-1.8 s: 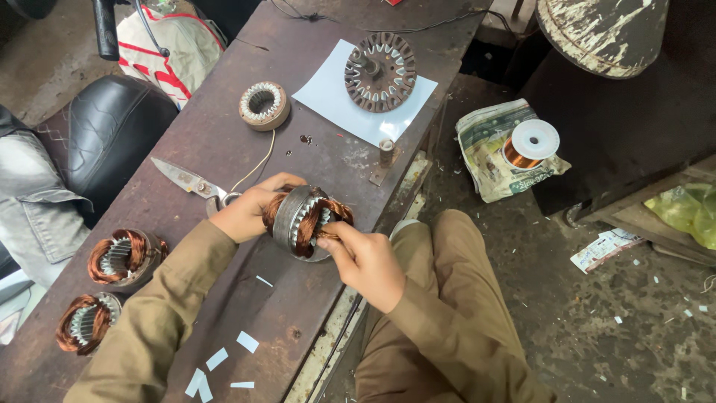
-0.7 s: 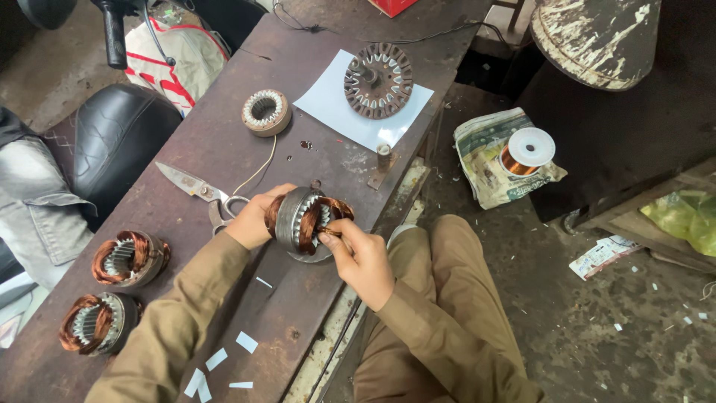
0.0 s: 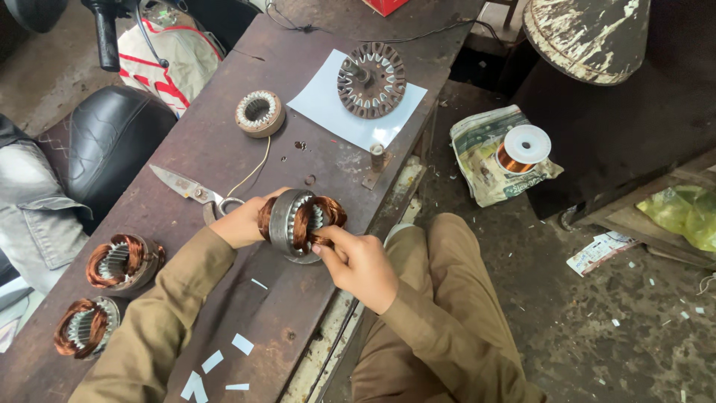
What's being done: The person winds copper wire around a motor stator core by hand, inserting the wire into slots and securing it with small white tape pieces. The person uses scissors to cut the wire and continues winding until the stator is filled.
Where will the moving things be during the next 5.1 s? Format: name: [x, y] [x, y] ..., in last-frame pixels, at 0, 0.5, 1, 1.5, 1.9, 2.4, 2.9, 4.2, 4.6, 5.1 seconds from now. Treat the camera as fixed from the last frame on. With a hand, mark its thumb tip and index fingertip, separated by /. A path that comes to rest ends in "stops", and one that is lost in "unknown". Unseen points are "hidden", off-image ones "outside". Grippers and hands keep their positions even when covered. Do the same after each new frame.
left hand: [291, 236]/[303, 211] [297, 235]/[309, 203] [287, 221]/[289, 195] [289, 231]/[290, 218] [285, 225]/[284, 213] [279, 223]/[281, 210] [287, 229]/[297, 219] [283, 224]/[286, 210] [286, 223]/[296, 210] [291, 222]/[301, 203]
right hand: [320, 248]/[319, 238] [324, 217]/[311, 151] [291, 220]/[254, 222] [323, 235]/[319, 222] [326, 228]/[323, 221] [333, 236]/[324, 222] [335, 228]/[332, 220] [324, 238]/[324, 231] [340, 243]/[337, 231] [334, 247]/[336, 235]

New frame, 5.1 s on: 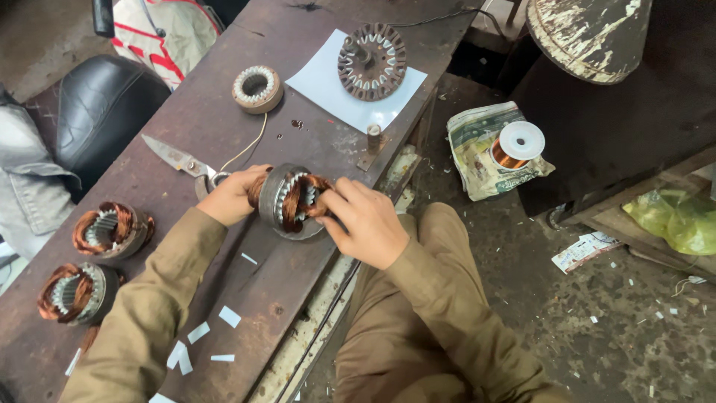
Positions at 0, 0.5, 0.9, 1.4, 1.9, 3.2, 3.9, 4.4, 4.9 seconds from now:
left hand: [281, 198]/[292, 179] [281, 203]/[296, 177] [280, 213]/[293, 197] [267, 208]/[285, 190] [264, 193]/[290, 180] [269, 192]/[280, 173] [269, 202]/[281, 185] [271, 203]/[286, 187] [279, 206]/[287, 188]
right hand: [322, 221]/[325, 209] [313, 218]/[320, 202] [310, 212]/[318, 204] [319, 221]/[318, 208] [330, 226]/[318, 201] [324, 214]/[318, 202] [325, 219]/[344, 199] [323, 220]/[341, 205] [326, 220]/[342, 199]

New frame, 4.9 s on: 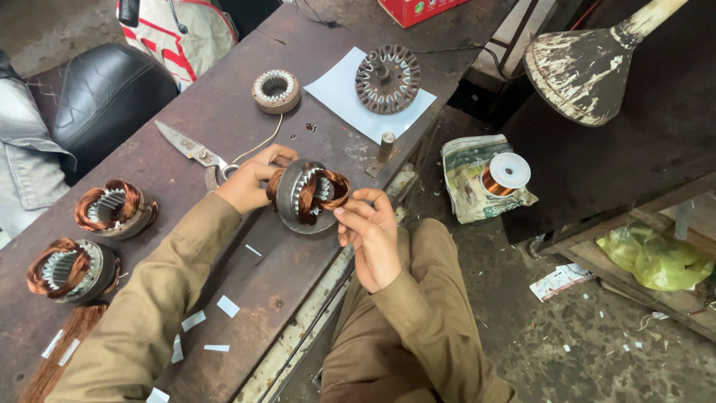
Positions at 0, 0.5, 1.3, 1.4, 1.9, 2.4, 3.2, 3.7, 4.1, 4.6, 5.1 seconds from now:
right hand: [342, 212]/[357, 195] [328, 232]/[324, 209] [329, 217]/[327, 186] [327, 217]/[327, 185] [332, 206]/[327, 193] [337, 206]/[333, 195] [342, 202]/[340, 190] [332, 198]/[338, 192] [339, 182]/[341, 143] [304, 182]/[273, 172] [350, 210]/[353, 200]

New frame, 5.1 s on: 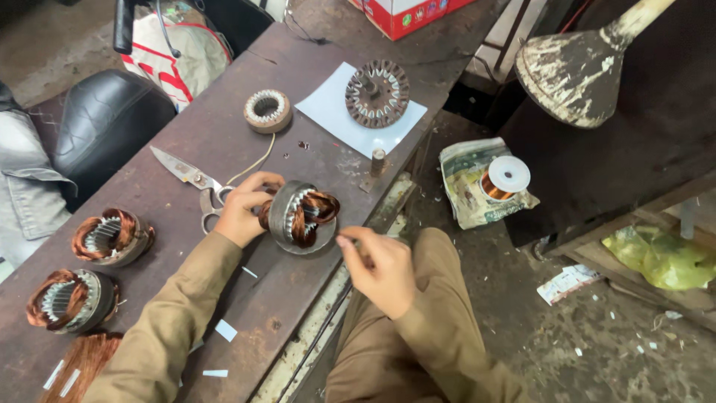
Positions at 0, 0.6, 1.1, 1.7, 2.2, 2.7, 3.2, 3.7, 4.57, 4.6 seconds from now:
left hand: [285, 216]/[282, 205] [285, 226]/[293, 213] [285, 226]/[295, 214] [286, 222]/[290, 207] [291, 224]/[295, 212] [283, 216]/[285, 203] stops
right hand: [341, 237]/[343, 226] [320, 231]/[320, 223] [323, 229]/[323, 215] [404, 224]/[406, 225] [316, 225]/[313, 202] [325, 222]/[322, 213] [327, 221]/[328, 213] [327, 224]/[329, 219] [325, 230]/[322, 213] [325, 230]/[321, 213]

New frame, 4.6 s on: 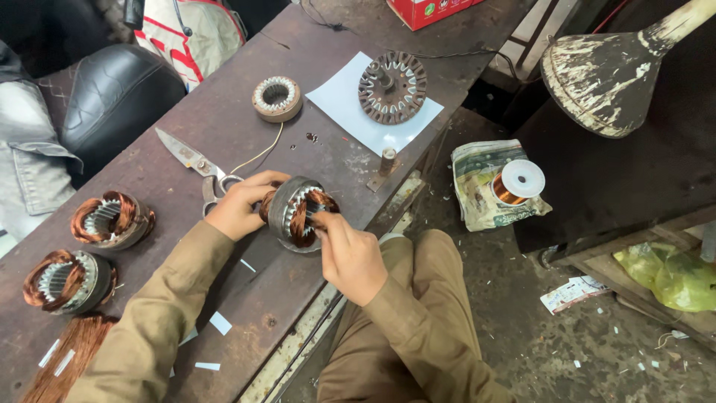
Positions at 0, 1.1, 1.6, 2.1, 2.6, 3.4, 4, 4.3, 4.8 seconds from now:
left hand: [276, 213]/[286, 200] [278, 209]/[288, 195] [276, 210]/[288, 194] [270, 208]/[285, 194] [274, 210]/[287, 198] [258, 209]/[285, 195] [279, 223]/[286, 202] [280, 223]/[292, 208] [269, 227]/[283, 218]
right hand: [322, 235]/[319, 217] [316, 232]/[323, 225] [316, 241]/[318, 227] [315, 233]/[318, 226] [314, 233]/[321, 233] [314, 236]/[320, 236] [321, 234]/[311, 211] [322, 236]/[316, 223] [321, 233]/[327, 229]

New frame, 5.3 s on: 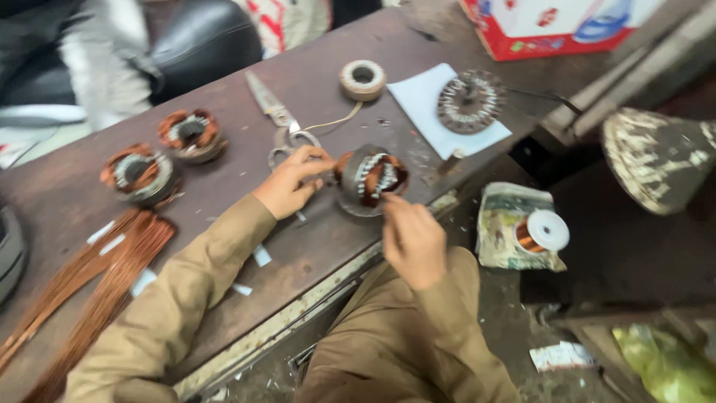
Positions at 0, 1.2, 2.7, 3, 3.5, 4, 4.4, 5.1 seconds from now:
small white insulation paper piece: [262, 255] [317, 297] [328, 293] [334, 295] [370, 264] [411, 229] [391, 195] hidden
left hand: [316, 183]/[332, 171] [295, 320]/[296, 304] [305, 307]/[306, 297] [315, 313]/[315, 304] [337, 283]/[334, 273] [349, 240]/[342, 228] [405, 121]/[398, 127] [393, 124]/[394, 137]
right hand: [391, 220]/[389, 208] [316, 312]/[310, 296] [333, 279]/[329, 268] [339, 279]/[337, 272] [339, 264]/[339, 266] [415, 241]/[407, 242] [399, 204]/[401, 203] [394, 201]/[392, 200]

